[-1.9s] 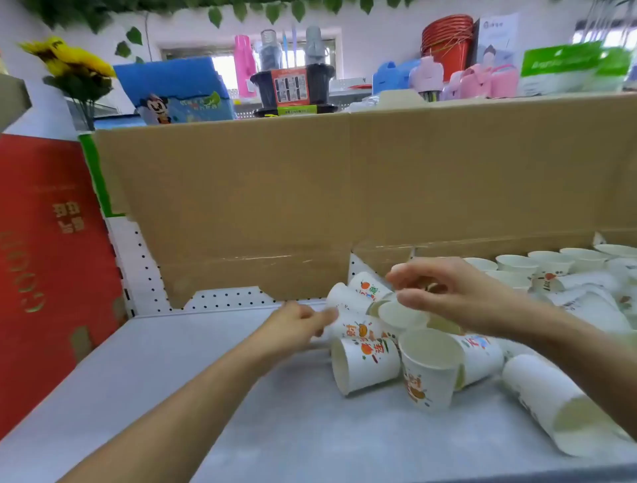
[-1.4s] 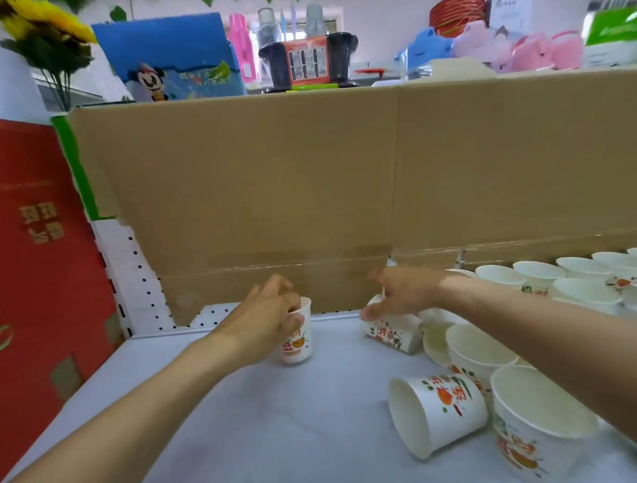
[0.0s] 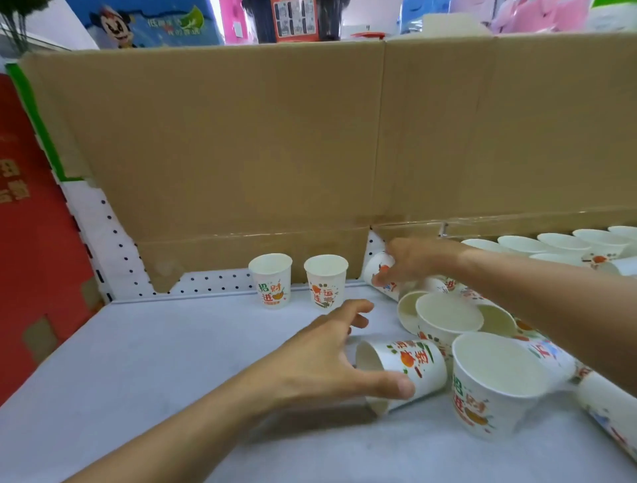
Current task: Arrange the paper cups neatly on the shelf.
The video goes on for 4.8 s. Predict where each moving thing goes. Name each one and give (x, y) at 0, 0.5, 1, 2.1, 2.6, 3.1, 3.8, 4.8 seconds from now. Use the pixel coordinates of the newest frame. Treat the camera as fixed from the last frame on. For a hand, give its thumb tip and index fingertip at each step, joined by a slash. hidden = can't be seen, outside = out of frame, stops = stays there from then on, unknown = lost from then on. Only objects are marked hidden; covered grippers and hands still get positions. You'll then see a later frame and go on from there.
white printed paper cup: (401, 372) (317, 323) (265, 323) stops
white printed paper cup: (386, 275) (382, 283) (342, 297) (330, 328) stops
white printed paper cup: (495, 383) (495, 383) (495, 383) (459, 371) (243, 370) (238, 376) (233, 394) (237, 381)
white printed paper cup: (448, 321) (448, 321) (448, 321) (448, 321) (438, 343) (329, 412) (338, 404) (338, 404)
white printed paper cup: (411, 310) (411, 310) (411, 310) (411, 310) (411, 310) (411, 310) (411, 310) (390, 284)
left hand: (416, 386)/(382, 303) (327, 305)/(320, 286) (263, 335)/(291, 287) (520, 395)/(454, 308) (276, 376)/(230, 310) (266, 395)/(235, 319) (276, 409)/(220, 320) (405, 253)/(417, 257)
right hand: (372, 282)/(392, 271) (368, 297)/(377, 267) (340, 308)/(325, 263) (442, 313)/(433, 272) (409, 343)/(400, 280) (258, 369)/(320, 359) (366, 313)/(364, 276) (476, 264)/(449, 264)

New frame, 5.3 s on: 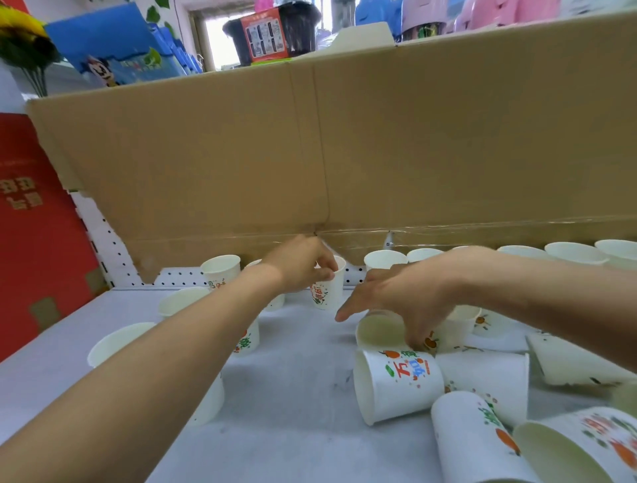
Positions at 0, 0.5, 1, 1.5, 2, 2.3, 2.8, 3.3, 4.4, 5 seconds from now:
white printed paper cup: (326, 284) (322, 279) (318, 274) stops
white printed paper cup: (398, 384) (398, 384) (397, 380) (305, 330) (296, 331) (289, 326) (284, 316) stops
white printed paper cup: (383, 332) (388, 336) (371, 292) (352, 313) (357, 318) (345, 316) (326, 299) stops
white printed paper cup: (478, 441) (478, 441) (478, 441) (478, 441) (478, 441) (478, 441) (478, 441) (402, 418) (270, 408) (253, 394)
white printed paper cup: (579, 446) (579, 446) (579, 446) (579, 446) (579, 446) (579, 446) (579, 446) (575, 448) (373, 405) (354, 418)
left hand: (331, 271)/(337, 267) (353, 268)/(346, 270) (391, 416)/(370, 349) (292, 343)/(318, 282) (326, 324)/(305, 287) (302, 330)/(304, 282) outside/(437, 373) (385, 385)/(410, 378) (296, 419)/(297, 337) (445, 391)/(441, 318)
right hand: (410, 344)/(333, 319) (409, 340)/(340, 329) (366, 303)/(351, 260) (360, 320)/(325, 285) (323, 311)/(340, 279) (341, 317)/(319, 277) (471, 370)/(410, 309) outside/(485, 394) (330, 410)/(356, 333) (531, 351)/(584, 395)

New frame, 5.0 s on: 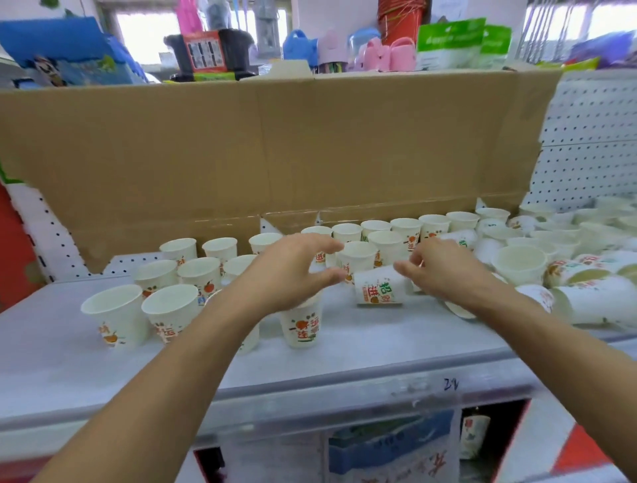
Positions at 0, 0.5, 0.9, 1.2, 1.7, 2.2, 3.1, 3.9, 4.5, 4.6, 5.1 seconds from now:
white printed paper cup: (356, 260) (356, 271) (364, 296) (370, 315) (372, 305) stops
white printed paper cup: (381, 286) (395, 271) (419, 296) (426, 306) (439, 287) stops
white printed paper cup: hidden hidden (363, 252) (363, 252) (363, 252) (344, 252) (313, 259) stops
white printed paper cup: (386, 247) (386, 247) (386, 247) (386, 247) (386, 247) (389, 252) (372, 243) stops
white printed paper cup: hidden hidden hidden hidden (444, 265) (444, 265) (446, 265) (422, 269) (396, 260) (399, 260) (384, 265)
white printed paper cup: hidden hidden hidden hidden hidden hidden (474, 235) (446, 252) (433, 250) (435, 251) (427, 258)
left hand: (347, 270)/(346, 240) (355, 259)/(363, 261) (377, 295)/(383, 288) (388, 309)/(391, 296) (350, 237)/(334, 237) (337, 235)/(339, 223) (453, 260)/(447, 236) (441, 265)/(434, 254) (404, 271)/(389, 252) (419, 255)/(386, 245) (395, 273)/(385, 239)
right hand: (396, 260)/(421, 279) (407, 254)/(411, 266) (413, 287)/(421, 290) (419, 306)/(429, 303) (391, 231)/(387, 222) (372, 244)/(378, 229) (461, 213)/(453, 202) (442, 263)/(423, 240) (443, 266)/(422, 242) (442, 264)/(417, 243) (427, 262)/(399, 243)

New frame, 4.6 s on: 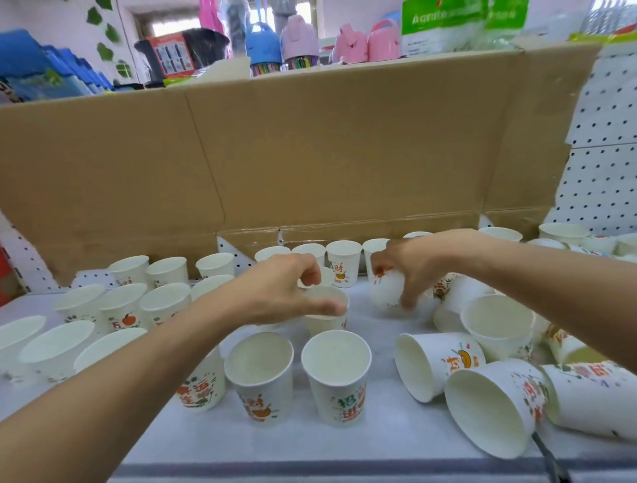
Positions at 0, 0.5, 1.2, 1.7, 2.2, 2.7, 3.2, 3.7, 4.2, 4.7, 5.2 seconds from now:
white printed paper cup: (324, 310) (312, 311) (310, 309) (310, 309) (310, 309) (310, 309) (310, 309) (310, 309) hidden hidden hidden
white printed paper cup: (394, 292) (380, 302) stops
white printed paper cup: (439, 364) (439, 364) (439, 364) (439, 364) (412, 332) (406, 332) (383, 377) (367, 378) (356, 381) stops
white printed paper cup: (496, 405) (496, 405) (496, 405) (496, 405) (470, 386) (486, 332) (466, 341) (449, 371) stops
white printed paper cup: hidden hidden hidden hidden hidden hidden hidden hidden (462, 303) (426, 303) (397, 283)
left hand: (347, 306)/(319, 286) (324, 324)/(324, 275) (332, 295)/(321, 256) outside/(478, 417) (444, 355)/(398, 307) (428, 312)/(378, 308) (432, 410)/(429, 332) (416, 418)/(431, 335) (430, 274)/(430, 249) (460, 295)/(427, 261) (415, 277)/(404, 263)
right hand: (403, 308)/(379, 277) (376, 308)/(354, 277) (392, 293)/(375, 261) (533, 470)/(443, 365) (498, 428)/(423, 358) (504, 355)/(467, 281) (483, 364)/(465, 305) (460, 384)/(466, 324) (483, 258)/(461, 241) (471, 267)/(461, 256) (447, 261)/(478, 259)

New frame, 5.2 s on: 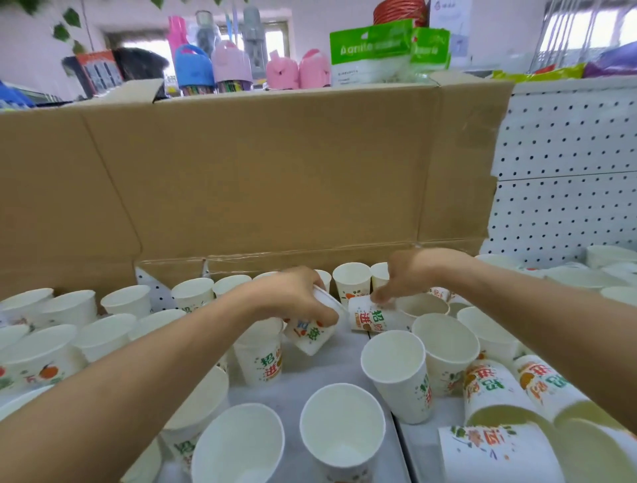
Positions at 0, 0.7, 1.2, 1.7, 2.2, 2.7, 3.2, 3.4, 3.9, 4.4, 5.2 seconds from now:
white printed paper cup: (314, 323) (306, 324) (296, 322) (299, 344) (299, 344) (299, 344) hidden hidden hidden hidden hidden
white printed paper cup: (373, 314) (355, 307) (337, 308) (355, 331) (355, 331) (355, 331) (354, 319) (336, 324) (324, 335) (324, 335) hidden
white printed paper cup: (397, 373) (397, 373) (397, 373) (397, 373) (350, 353) (289, 377) stops
white printed paper cup: (446, 351) (446, 351) (446, 351) (446, 351) (439, 356) (377, 373) stops
white printed paper cup: (422, 310) (422, 310) (422, 310) (422, 310) (422, 310) (422, 310) (422, 310) (422, 310) (385, 309) (365, 313) (392, 326)
white printed paper cup: hidden hidden hidden hidden hidden hidden (425, 299) (425, 300) (418, 307) (419, 311) (449, 322)
white printed paper cup: (500, 455) (500, 455) (500, 455) (500, 455) (500, 455) (500, 455) (500, 455) (500, 455) (500, 455) (500, 455) (508, 468)
left hand: (330, 317)/(325, 300) (323, 325)/(305, 292) (316, 319)/(292, 287) (371, 313)/(369, 307) (336, 326)/(340, 324) (305, 320)/(299, 319) (347, 316)/(355, 316) (339, 310)/(344, 304) (375, 313)/(376, 312) (371, 302)/(375, 292) outside/(552, 400)
right hand: (371, 298)/(402, 295) (374, 329)/(369, 303) (342, 324)/(347, 296) (384, 297)/(385, 288) (425, 327)/(422, 312) (378, 330)/(374, 332) (435, 281)/(442, 283) (419, 282)/(441, 284) (411, 294)/(422, 276) (414, 305)/(418, 303) outside/(563, 425)

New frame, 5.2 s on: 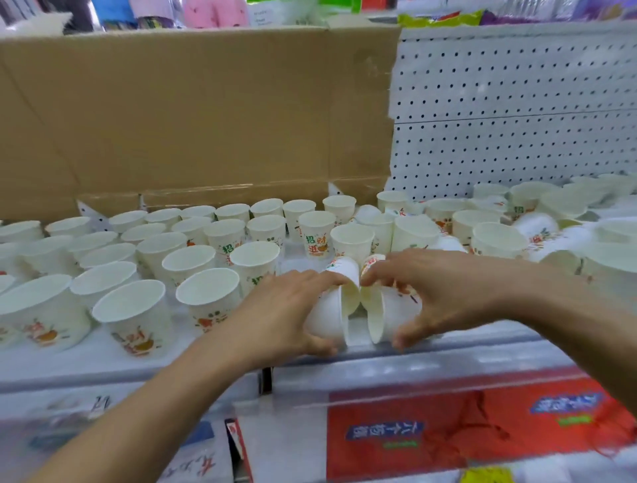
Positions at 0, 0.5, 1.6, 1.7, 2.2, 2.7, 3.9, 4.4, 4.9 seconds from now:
white printed paper cup: (326, 317) (302, 304) (299, 309) stops
white printed paper cup: (390, 313) (381, 294) (407, 299) (407, 299) (407, 299) (407, 299) (345, 313) hidden hidden
white printed paper cup: (352, 242) (352, 242) (315, 252) (312, 252) (314, 250) (313, 243) (313, 243) hidden hidden
white printed paper cup: (343, 275) (343, 275) (343, 275) (374, 277) (366, 255) (351, 265) (362, 250) hidden hidden
white printed paper cup: (374, 267) (374, 267) (374, 267) (374, 267) (374, 267) (374, 267) (424, 274) (401, 293) (391, 293)
left hand: (346, 344)/(355, 270) (329, 318)/(295, 261) (300, 221)/(301, 225) (298, 218)/(301, 221) (317, 246)/(318, 240) (321, 225)/(319, 223) (386, 308)/(390, 261) (434, 302)/(414, 253) (404, 278)/(413, 272)
right hand: (389, 345)/(357, 285) (372, 320)/(357, 254) (370, 230)/(370, 238) (364, 248)/(363, 247) (363, 234)/(362, 237) (344, 224)/(347, 226) (420, 245)/(413, 252) (408, 234)/(420, 249) (500, 311)/(483, 252)

